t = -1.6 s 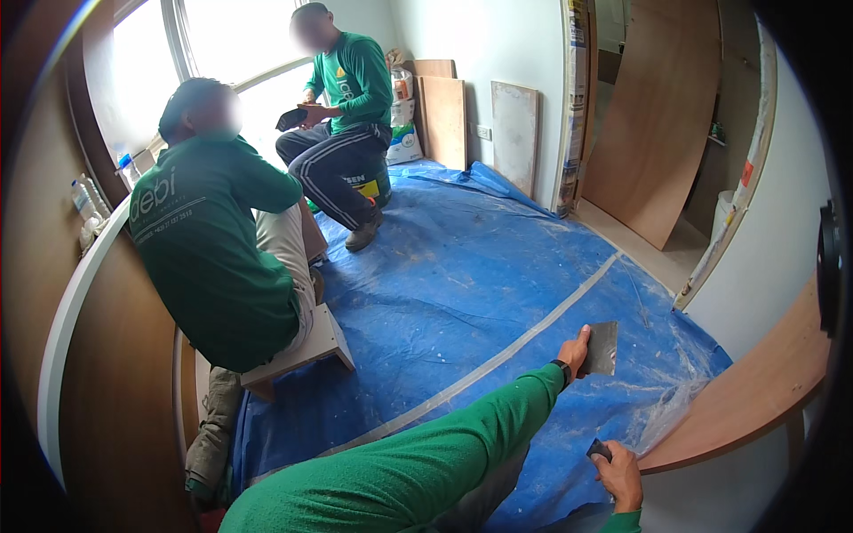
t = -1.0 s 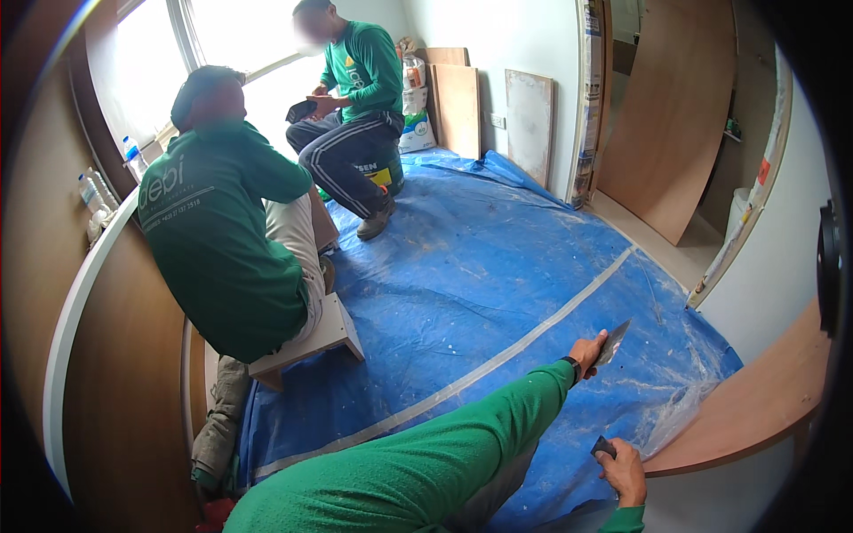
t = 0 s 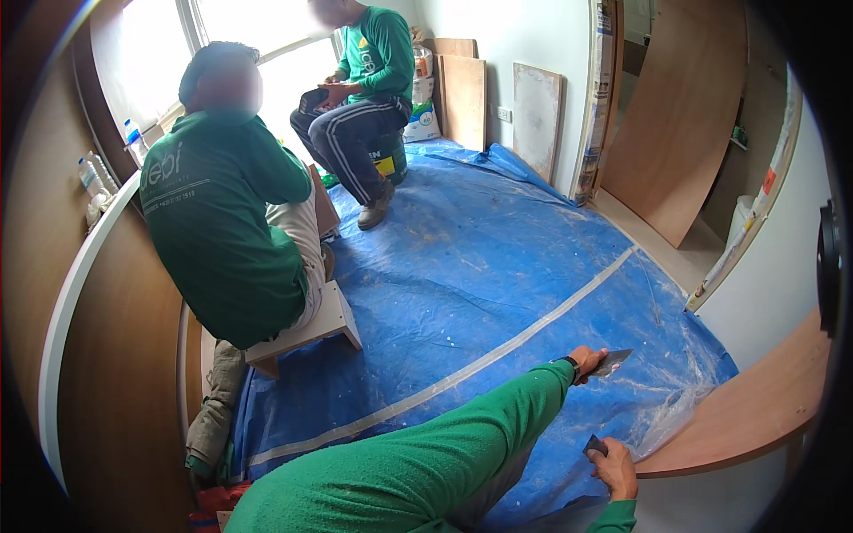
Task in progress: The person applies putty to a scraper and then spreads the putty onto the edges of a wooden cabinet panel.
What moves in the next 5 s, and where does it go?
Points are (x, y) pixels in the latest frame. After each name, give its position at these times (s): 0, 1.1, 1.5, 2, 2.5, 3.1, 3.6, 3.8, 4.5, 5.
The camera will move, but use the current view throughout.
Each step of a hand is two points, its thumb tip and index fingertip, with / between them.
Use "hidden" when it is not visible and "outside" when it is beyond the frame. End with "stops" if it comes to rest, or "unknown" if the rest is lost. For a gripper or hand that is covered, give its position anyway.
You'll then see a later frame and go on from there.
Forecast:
large dark metal scraper: (610, 364) (664, 424) (664, 427) (661, 424) (659, 424) (657, 424) (657, 423) (659, 420) (637, 408) (628, 402)
small gray putty scraper: (596, 446) (672, 497) hidden hidden hidden hidden hidden (721, 519) (603, 491) (601, 492)
left hand: (608, 346)/(596, 372) (668, 405)/(648, 430) (665, 408)/(646, 434) (661, 405)/(643, 430) (659, 404)/(641, 428) (659, 405)/(641, 429) (658, 405)/(641, 429) (661, 403)/(643, 427) (640, 396)/(623, 414) (632, 391)/(615, 407)
right hand: (592, 454)/(597, 448) (670, 498)/(677, 490) unknown

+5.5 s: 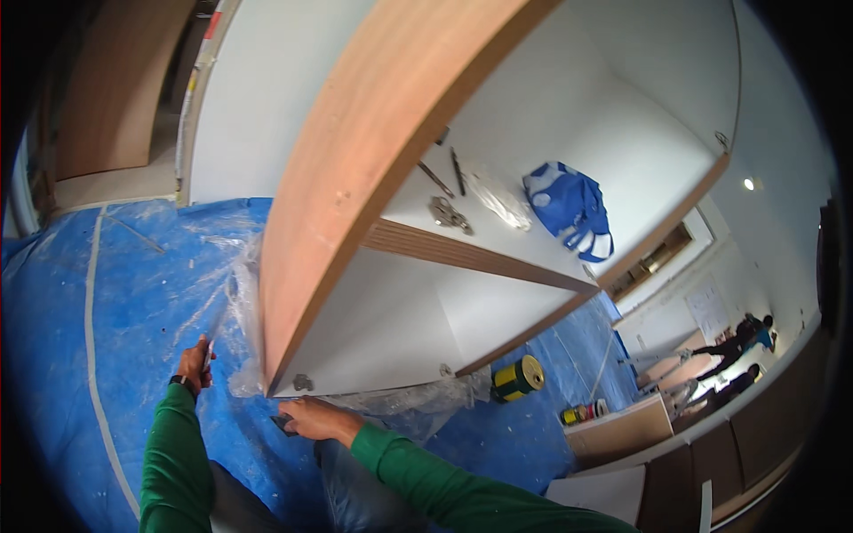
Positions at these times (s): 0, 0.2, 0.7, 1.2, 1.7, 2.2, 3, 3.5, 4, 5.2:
large dark metal scraper: (212, 340) (213, 337) (213, 334) (195, 275) (224, 319) (486, 335) (472, 313) (464, 320) (512, 321) (758, 101)
small gray putty scraper: (281, 422) (282, 421) (286, 423) (307, 417) (344, 404) (350, 406) (351, 406) (351, 403) (362, 401) (692, 310)
left hand: (200, 334)/(211, 358) (202, 332)/(213, 358) (212, 314)/(223, 343) (205, 267)/(225, 267) (222, 281)/(246, 288) (480, 336)/(451, 325) (459, 321)/(441, 312) (449, 329)/(422, 324) (506, 327)/(488, 306) (769, 105)/(746, 106)
right hand: (289, 430)/(286, 418) (288, 427)/(284, 414) (292, 430)/(290, 419) (313, 425)/(309, 412) (349, 416)/(343, 401) (355, 413)/(348, 398) (353, 408)/(349, 397) (354, 408)/(349, 398) (355, 407)/(354, 402) (700, 309)/(688, 318)

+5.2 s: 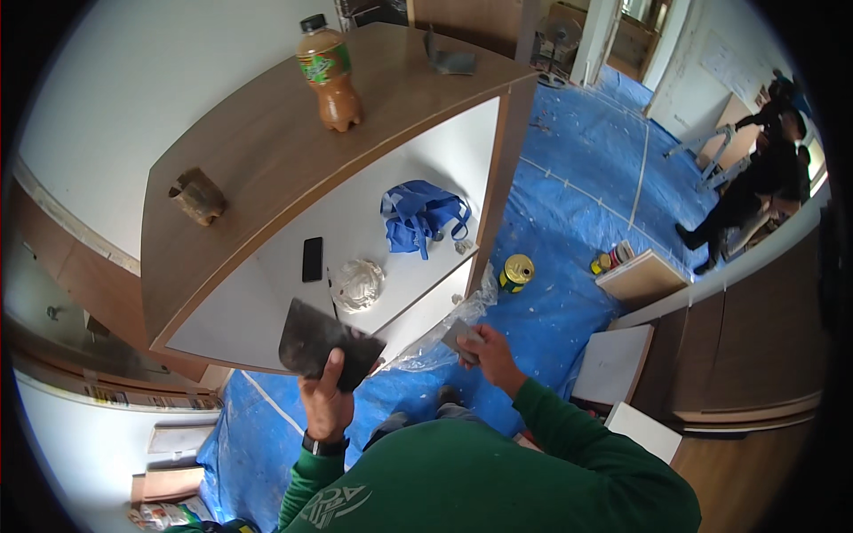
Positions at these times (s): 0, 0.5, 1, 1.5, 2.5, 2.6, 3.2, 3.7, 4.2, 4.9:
large dark metal scraper: (329, 345) (383, 295) (395, 347) (434, 328) (577, 312) (576, 289) (607, 307) (619, 286) (619, 275) (635, 256)
small gray putty scraper: (461, 338) (461, 341) (447, 340) (495, 326) (641, 328) (640, 336) (648, 317) (668, 327) (637, 307) hidden
left hand: (331, 353)/(335, 334) (397, 313)/(398, 289) (404, 362)/(411, 331) (446, 335)/(442, 307) (585, 315)/(578, 296) (584, 282)/(577, 282) (606, 306)/(612, 324) (615, 296)/(620, 286) (612, 294)/(614, 258) (623, 272)/(630, 240)
right hand: (462, 341)/(465, 339) (465, 336)/(467, 337) (451, 332)/(452, 334) (495, 324)/(494, 326) (645, 325)/(638, 326) (643, 331)/(636, 332) (647, 320)/(644, 317) (668, 328)/(664, 322) (623, 319)/(634, 303) (605, 344)/(605, 343)

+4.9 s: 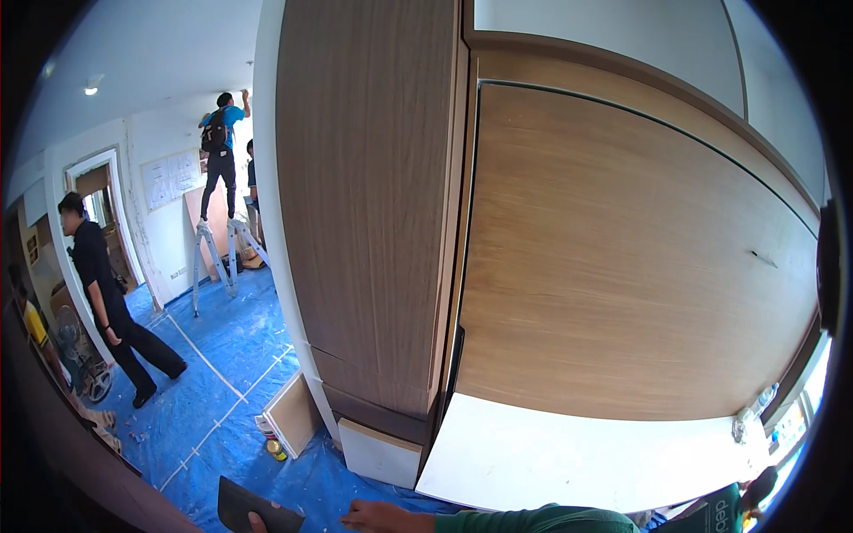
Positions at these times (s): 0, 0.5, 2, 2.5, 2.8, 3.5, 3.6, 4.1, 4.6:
large dark metal scraper: (256, 509) (269, 524) hidden hidden hidden (242, 461) (223, 474) (171, 509) (183, 477)
small gray putty scraper: hidden hidden hidden hidden hidden (363, 430) (329, 436) (197, 478) (169, 428)
left hand: (273, 527)/(239, 511) outside/(254, 528) (295, 419)/(310, 414) (296, 414)/(310, 410) (293, 416)/(311, 410) (241, 455)/(235, 448) (227, 470)/(220, 461) (177, 501)/(169, 490) (185, 471)/(180, 470)
right hand: (351, 531)/(350, 527) outside (410, 399)/(403, 391) (417, 394)/(410, 388) (408, 417)/(405, 411) (363, 432)/(363, 428) (329, 439)/(331, 437) (194, 477)/(197, 478) (168, 427)/(166, 430)

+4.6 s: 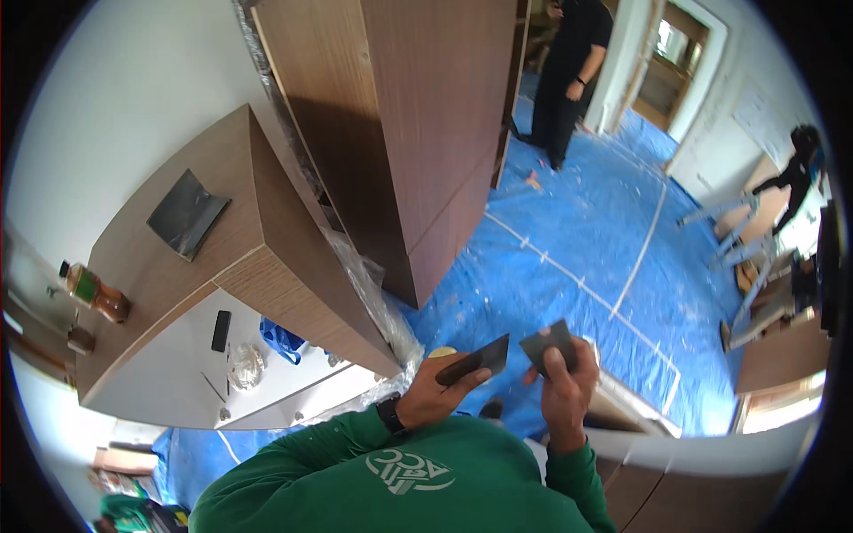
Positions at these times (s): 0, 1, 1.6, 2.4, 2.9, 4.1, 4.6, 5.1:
large dark metal scraper: (476, 362) (552, 207) (502, 144) (543, 109) (542, 75) (558, 103) (583, 117) (589, 112)
small gray putty scraper: (549, 348) (585, 276) (574, 205) (605, 150) (605, 144) (596, 129) (605, 132) (601, 134)
left hand: (483, 372)/(487, 354) (557, 207)/(554, 204) (505, 144)/(503, 148) (548, 110)/(542, 108) (548, 75)/(542, 73) (564, 103)/(552, 102) (587, 116)/(578, 112) (594, 115)/(590, 108)
right hand: (549, 349)/(545, 339) (594, 289)/(587, 274) (575, 208)/(577, 205) (608, 150)/(603, 152) (609, 143)/(604, 145) (599, 128)/(593, 130) (608, 131)/(603, 134) (605, 133)/(599, 136)

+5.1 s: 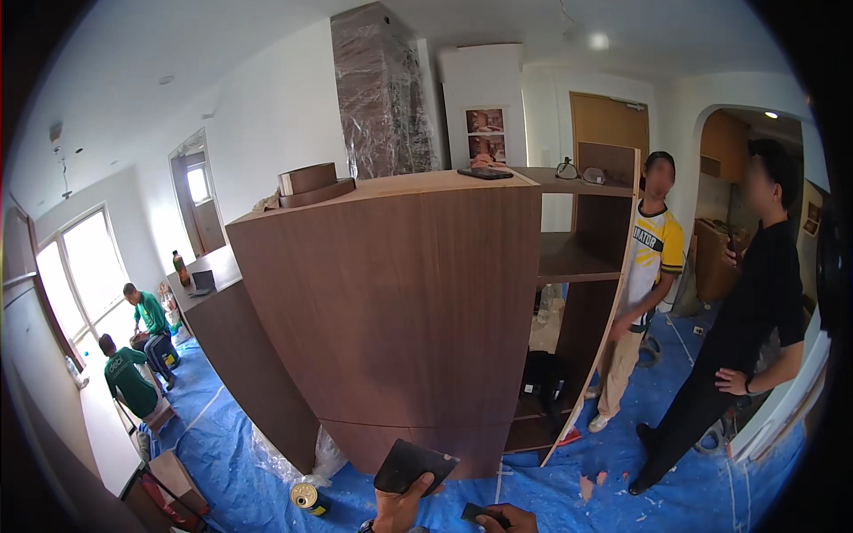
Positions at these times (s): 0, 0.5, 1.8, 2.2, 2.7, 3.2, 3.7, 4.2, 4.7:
large dark metal scraper: (416, 468) (427, 472) (442, 486) (454, 494) (448, 494) (445, 516) (436, 521) (447, 521) (428, 500)
small gray putty scraper: (481, 514) (495, 522) (504, 523) (512, 523) (516, 517) (497, 511) (485, 511) (498, 510) (488, 502)
left hand: (433, 480)/(431, 467) (444, 485)/(443, 468) (454, 494)/(451, 474) (466, 498)/(462, 483) (462, 499)/(461, 485) (460, 516)/(468, 503) (452, 518)/(454, 502) (452, 529)/(459, 511) (430, 499)/(461, 500)
right hand: (483, 519)/(483, 515) (495, 526)/(495, 521) (504, 527)/(502, 517) (513, 527)/(510, 519) (518, 519)/(517, 511) (502, 510)/(496, 506) (489, 511)/(483, 506) (498, 510)/(496, 500) (494, 502)/(489, 498)

